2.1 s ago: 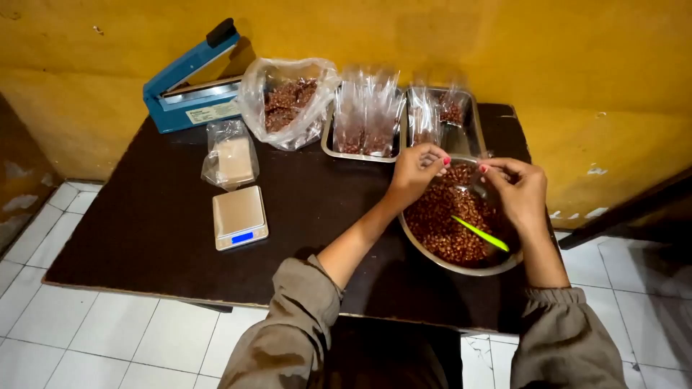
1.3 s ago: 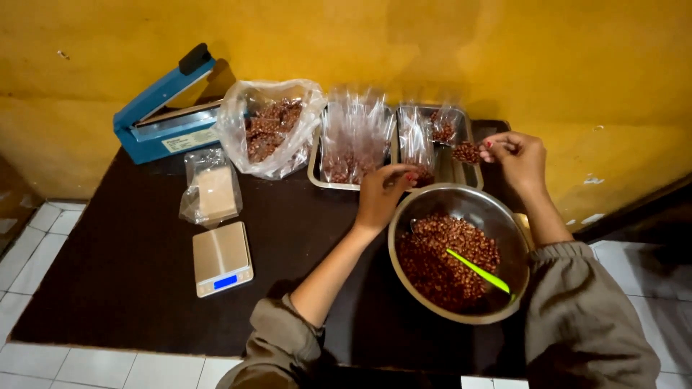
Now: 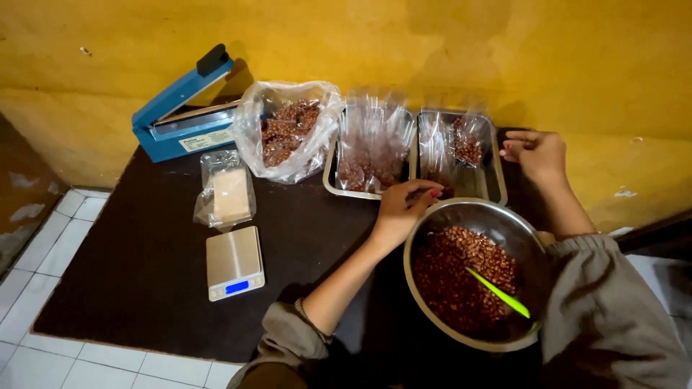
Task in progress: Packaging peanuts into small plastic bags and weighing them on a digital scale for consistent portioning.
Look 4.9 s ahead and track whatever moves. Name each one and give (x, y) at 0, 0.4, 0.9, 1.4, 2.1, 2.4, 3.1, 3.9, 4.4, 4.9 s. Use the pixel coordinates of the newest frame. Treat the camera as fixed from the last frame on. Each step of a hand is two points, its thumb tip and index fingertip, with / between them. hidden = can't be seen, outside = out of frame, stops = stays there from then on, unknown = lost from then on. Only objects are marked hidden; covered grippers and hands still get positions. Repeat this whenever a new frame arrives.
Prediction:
small clear plastic bag: hidden hidden hidden hidden hidden hidden hidden (273, 208) (308, 233) (343, 249)
silver digital scale: (235, 263) (235, 263) (235, 263) (235, 263) (235, 263) (235, 263) (227, 270) (295, 259) stops
left hand: (432, 188)/(441, 184) (435, 216)/(444, 211) (401, 243)/(407, 238) (323, 234)/(329, 229) (205, 238)/(209, 237) (198, 243)/(206, 240) (184, 246)/(198, 230) (251, 224)/(280, 216) (303, 224)/(308, 216) (348, 236)/(352, 232)
right hand: (513, 147)/(509, 133) (496, 201)/(486, 193) (424, 255)/(417, 247) (345, 246)/(341, 238) (242, 241)/(237, 236) (233, 240)/(214, 236) (234, 236)/(218, 229) (318, 232)/(290, 223) (350, 271)/(324, 258) (385, 264)/(382, 242)

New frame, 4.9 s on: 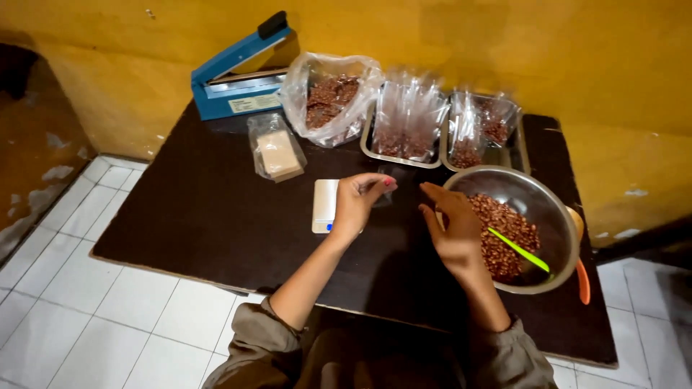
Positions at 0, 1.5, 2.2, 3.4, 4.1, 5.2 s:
small clear plastic bag: (385, 192) (501, 212) (493, 211) (487, 210) (501, 221) (506, 226)
metal spoon with green handle: (514, 246) (506, 240) (536, 231) (550, 237) (599, 234) (590, 234)
left hand: (391, 180)/(394, 178) (511, 203)/(508, 199) (500, 199)/(498, 195) (483, 197)/(486, 195) (498, 213)/(496, 220) (506, 220)/(502, 220)
right hand: (422, 207)/(421, 186) (516, 253)/(530, 252) (564, 252)/(559, 245) (588, 252)/(578, 248) (649, 253)/(636, 243) (640, 250)/(628, 237)

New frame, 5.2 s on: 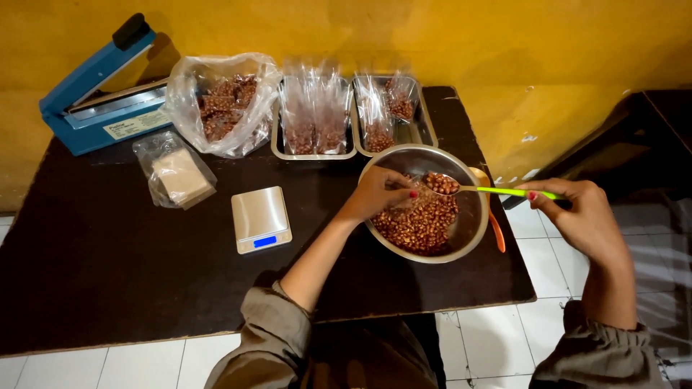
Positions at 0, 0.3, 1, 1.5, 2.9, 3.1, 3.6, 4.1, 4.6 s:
small clear plastic bag: (421, 199) (424, 201) (421, 196) (407, 192) (393, 186) stops
metal spoon with green handle: (490, 190) (486, 188) (477, 172) (498, 168) (440, 207) (445, 202) (445, 202) stops
left hand: (419, 194)/(416, 194) (423, 194)/(425, 195) (414, 185)/(424, 168) (405, 178)/(414, 170) (392, 174)/(398, 164) stops
right hand: (529, 195)/(518, 186) (522, 191)/(513, 184) (520, 182)/(504, 168) (545, 179)/(533, 171) (471, 208)/(460, 203) (480, 207)/(471, 200) (480, 208)/(470, 202) (467, 206)/(459, 199) (470, 206)/(461, 200)

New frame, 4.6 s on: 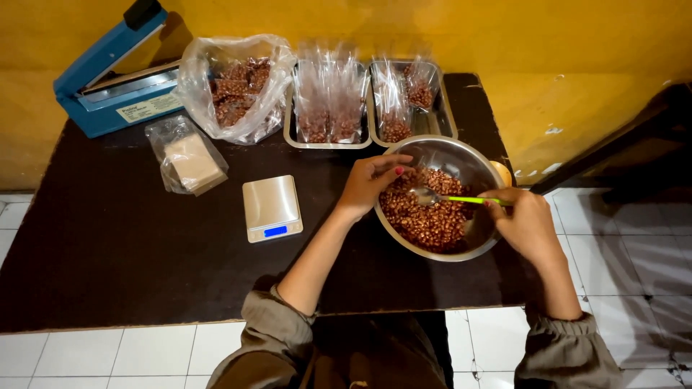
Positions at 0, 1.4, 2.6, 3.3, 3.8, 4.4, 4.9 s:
small clear plastic bag: (407, 180) (407, 181) (410, 182) (432, 190) (433, 189) (413, 178) (410, 177)
metal spoon with green handle: (456, 199) (451, 198) (483, 192) (511, 169) (509, 164) (472, 195) (450, 202)
left hand: (406, 168)/(412, 158) (407, 166)/(414, 157) (403, 169)/(412, 160) (425, 184)/(435, 173) (426, 182)/(437, 170) (405, 166)/(417, 155) (403, 162)/(413, 151)
right hand: (489, 204)/(479, 198) (478, 204)/(468, 197) (519, 201)/(511, 193) (560, 178)/(550, 167) (561, 178)/(545, 165) (501, 205)/(499, 196) (473, 208)/(468, 202)

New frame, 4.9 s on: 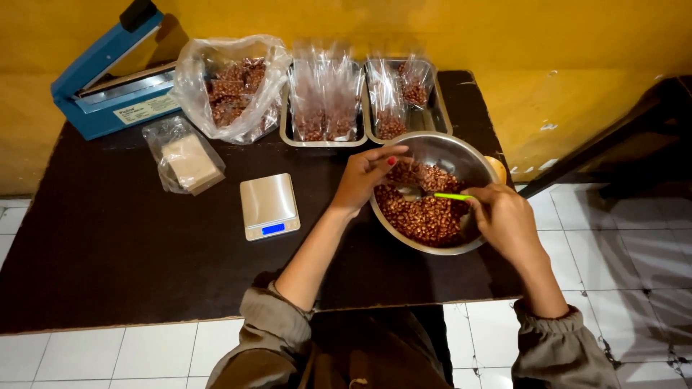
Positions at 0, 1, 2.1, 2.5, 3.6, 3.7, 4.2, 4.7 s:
small clear plastic bag: (404, 172) (407, 176) (412, 183) (405, 178) (423, 175) (422, 176) (416, 176) (359, 174)
metal spoon with green handle: (444, 196) (485, 175) (498, 151) (474, 183) (441, 199) stops
left hand: (398, 156)/(407, 146) (400, 163)/(410, 155) (409, 171)/(419, 163) (399, 164)/(410, 156) (412, 164)/(416, 153) (410, 163)/(414, 158) (401, 163)/(404, 160) (345, 163)/(348, 159)
right hand: (468, 202)/(462, 196) (522, 185)/(518, 175) (549, 165)/(539, 153) (505, 192)/(504, 188) (439, 178)/(439, 170) (437, 178)/(438, 170) (437, 174)/(435, 166) (385, 162)/(381, 159)

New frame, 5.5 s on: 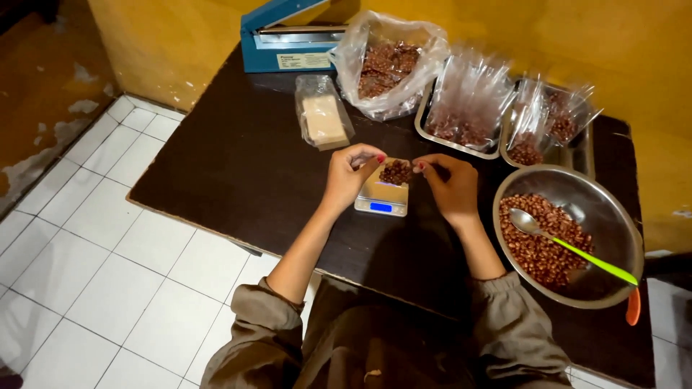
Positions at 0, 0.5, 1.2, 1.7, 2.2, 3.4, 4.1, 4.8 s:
small clear plastic bag: (397, 171) (387, 174) (383, 178) (384, 178) (384, 178) (383, 179) (386, 168) (397, 169)
left hand: (382, 159)/(385, 151) (373, 166)/(376, 161) (369, 166)/(369, 159) (365, 158)/(367, 153) (365, 159)/(366, 155) (370, 171)/(368, 169) (366, 161)/(371, 157) (382, 165)/(379, 152)
right hand: (422, 162)/(415, 162) (405, 165)/(402, 165) (406, 168)/(407, 165) (412, 166)/(412, 166) (411, 167)/(411, 168) (400, 175)/(403, 175) (405, 169)/(406, 165) (416, 166)/(418, 164)

